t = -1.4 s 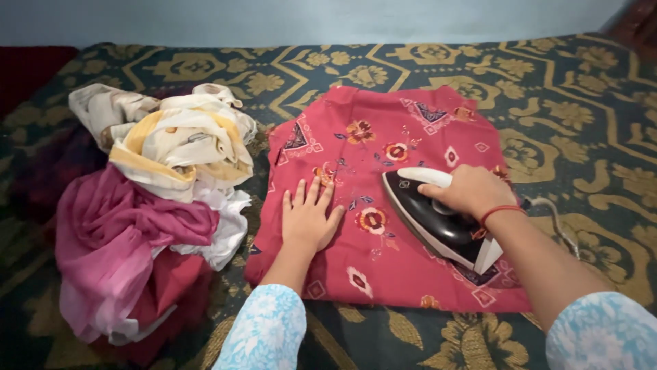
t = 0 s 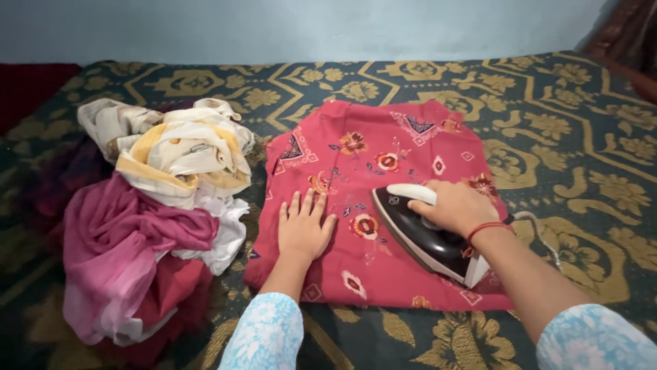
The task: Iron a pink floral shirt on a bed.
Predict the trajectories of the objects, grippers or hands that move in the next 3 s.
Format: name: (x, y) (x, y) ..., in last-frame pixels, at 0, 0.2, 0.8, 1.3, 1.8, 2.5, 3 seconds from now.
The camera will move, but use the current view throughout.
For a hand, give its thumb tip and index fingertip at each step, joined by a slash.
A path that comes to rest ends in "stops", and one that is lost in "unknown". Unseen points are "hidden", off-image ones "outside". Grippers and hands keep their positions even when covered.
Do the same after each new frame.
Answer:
black and white clothes iron: (431, 233) (428, 221) (412, 203) (420, 222) (427, 234) (407, 203) (413, 220)
right hand: (411, 206)/(426, 198) (407, 194)/(426, 190) (395, 178)/(416, 175) (402, 197)/(423, 191) (408, 209)/(428, 202) (390, 178)/(408, 173) (400, 199)/(417, 191)

